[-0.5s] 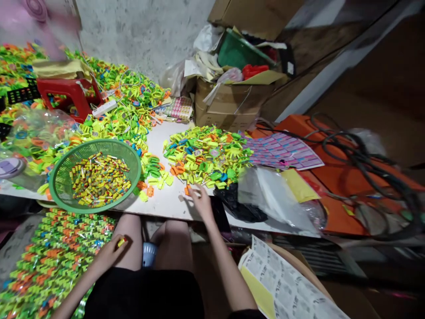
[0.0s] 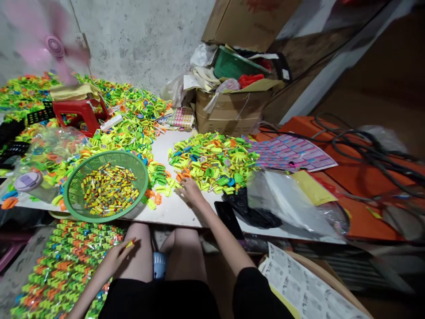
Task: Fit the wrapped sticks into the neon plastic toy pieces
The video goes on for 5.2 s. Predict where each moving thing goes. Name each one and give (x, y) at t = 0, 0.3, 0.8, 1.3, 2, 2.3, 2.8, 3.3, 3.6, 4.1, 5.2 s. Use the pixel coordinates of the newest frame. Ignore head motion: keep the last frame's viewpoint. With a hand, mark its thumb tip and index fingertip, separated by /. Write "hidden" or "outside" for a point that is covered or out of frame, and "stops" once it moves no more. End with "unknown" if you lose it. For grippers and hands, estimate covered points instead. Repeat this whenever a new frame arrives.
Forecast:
yellow wrapped stick: (130, 244) (142, 227) (153, 214) (154, 214) (162, 218) hidden hidden hidden hidden hidden hidden
neon yellow toy piece: (179, 188) (167, 205) (173, 210) (171, 209) (175, 219) (217, 198) hidden hidden hidden hidden hidden
left hand: (134, 246)/(139, 240) (146, 226)/(147, 217) (158, 217)/(157, 211) (158, 217)/(158, 212) (163, 221)/(163, 218) (129, 201)/(128, 198) (106, 208)/(95, 188) (90, 190)/(86, 191) (97, 185)/(94, 186) (103, 183)/(97, 184) (101, 176)/(99, 171)
right hand: (178, 188)/(179, 187) (165, 209)/(165, 202) (169, 218)/(162, 209) (168, 217)/(160, 209) (170, 224)/(168, 221) (210, 201)/(206, 198) (184, 215)/(186, 203) (180, 220)/(179, 214) (177, 219)/(175, 214) (177, 220)/(174, 218) (178, 219)/(174, 218)

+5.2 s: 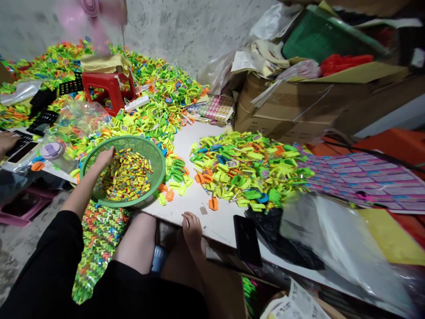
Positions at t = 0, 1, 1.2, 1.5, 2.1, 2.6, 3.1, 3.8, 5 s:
bunch of wrapped sticks: hidden hidden hidden hidden (128, 155) (126, 156) (156, 199) (144, 237) (148, 277)
left hand: (116, 157)/(114, 151) (128, 165)/(120, 161) (132, 168)/(123, 162) (129, 164)/(121, 160) (126, 157)/(133, 156) (128, 161)/(128, 152) (154, 195)/(157, 191) (144, 232)/(151, 224) (153, 293)/(160, 267)
right hand: (186, 219)/(182, 216) (186, 218)/(183, 215) (186, 218)/(183, 215) (186, 219)/(183, 214) (186, 217)/(183, 214) (185, 217)/(183, 214) (161, 223)/(171, 199) (155, 259)/(152, 248) (149, 255)/(143, 246)

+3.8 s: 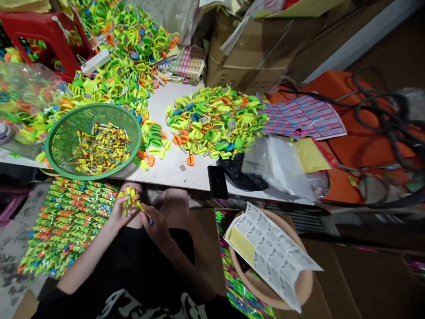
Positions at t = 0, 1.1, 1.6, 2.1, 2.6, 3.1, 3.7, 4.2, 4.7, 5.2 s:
black smartphone: (218, 182) (218, 182) (218, 182) (216, 170) (217, 171) (217, 178) (215, 172) (218, 178) stops
bunch of wrapped sticks: (130, 201) (141, 231) (135, 214) (129, 200) (127, 176) (131, 166) (131, 166) (132, 168) (132, 170) (141, 179)
neon yellow toy piece: hidden hidden (143, 164) (143, 164) (143, 164) (143, 164) (143, 164) (145, 165) (150, 170) (168, 177)
left hand: (130, 197)/(135, 189) (148, 241)/(150, 222) unknown
right hand: (143, 215)/(139, 207) (138, 214)/(131, 209) (123, 224)/(120, 216) (210, 172)/(226, 170) (209, 173)/(225, 171) (224, 172)/(222, 172) (209, 175)/(223, 170) (148, 169)/(150, 167) (151, 172)/(152, 171) (162, 177)/(165, 181)

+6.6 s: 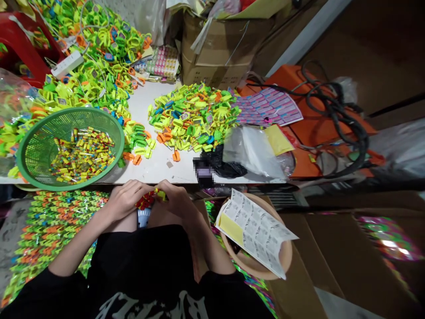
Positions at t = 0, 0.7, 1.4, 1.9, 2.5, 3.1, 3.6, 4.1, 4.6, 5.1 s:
bunch of wrapped sticks: (145, 199) (131, 206) (127, 214) (129, 211) (129, 205) (129, 205) (122, 204) (123, 180) (132, 176) (135, 177)
orange plastic toy piece: (137, 159) (137, 159) (137, 159) (137, 159) (137, 159) (137, 159) (137, 160) (147, 168) (153, 178) (152, 179)
left hand: (142, 196)/(153, 191) (136, 210)/(136, 202) (135, 216)/(134, 210) (136, 214)/(135, 207) (137, 210)/(135, 203) (136, 209)/(134, 202) (131, 206)/(127, 200) (133, 183)/(128, 178) (135, 180)/(136, 174) (138, 180)/(138, 177)
right hand: (154, 195)/(156, 192) (217, 136)/(229, 121) (196, 172)/(209, 164) (196, 172)/(211, 165) (197, 171)/(210, 162) (183, 168)/(187, 162) (135, 162)/(139, 161) (144, 170)/(143, 169) (146, 179)/(145, 171) (146, 181)/(145, 175)

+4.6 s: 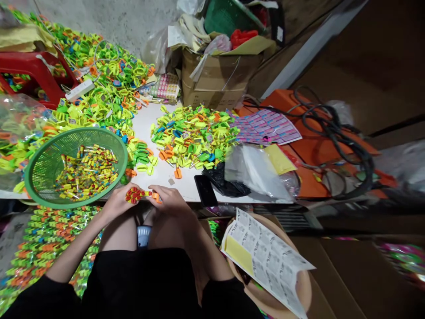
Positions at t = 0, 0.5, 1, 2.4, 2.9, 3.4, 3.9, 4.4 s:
bunch of wrapped sticks: (135, 195) (137, 195) (135, 210) (129, 194) (132, 189) (133, 187) (133, 190) (125, 200)
orange plastic toy piece: (155, 197) (155, 198) (154, 208) hidden hidden hidden hidden hidden
neon yellow toy piece: hidden hidden hidden (151, 186) (154, 182) (156, 183) (156, 188) (175, 185)
left hand: (138, 200)/(139, 193) (140, 199)/(141, 196) (137, 214)/(139, 210) (134, 199)/(135, 191) (138, 194)/(137, 186) (141, 193)/(138, 187) (143, 196)/(139, 189) (135, 205)/(130, 203)
right hand: (148, 198)/(148, 190) (148, 200)/(148, 193) (150, 213)/(153, 213) (149, 192)/(144, 181) (153, 189)/(145, 181) (154, 190)/(146, 183) (149, 194)/(146, 189) (168, 186)/(167, 184)

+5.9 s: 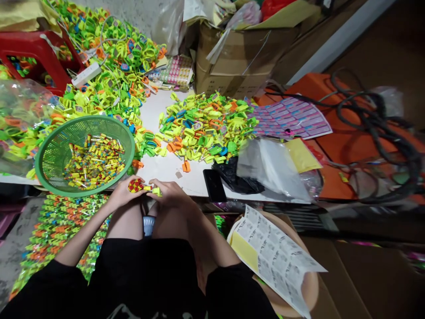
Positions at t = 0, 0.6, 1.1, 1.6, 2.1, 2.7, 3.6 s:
bunch of wrapped sticks: (136, 185) (141, 195) (130, 200) (131, 203) (131, 194) (137, 184) (142, 188)
neon yellow toy piece: hidden hidden (161, 151) (161, 151) (164, 162) (157, 189) (155, 193)
left hand: (146, 191)/(142, 182) (143, 197)/(145, 195) (136, 205)/(137, 198) (135, 207)/(135, 201) (140, 196)/(139, 195) (146, 189)/(144, 186) (146, 195)/(145, 192)
right hand: (148, 195)/(148, 185) (147, 197)/(150, 196) (198, 144)/(200, 137) (161, 153)/(164, 152) (162, 163)/(162, 166) (149, 192)/(150, 184) (148, 197)/(150, 190)

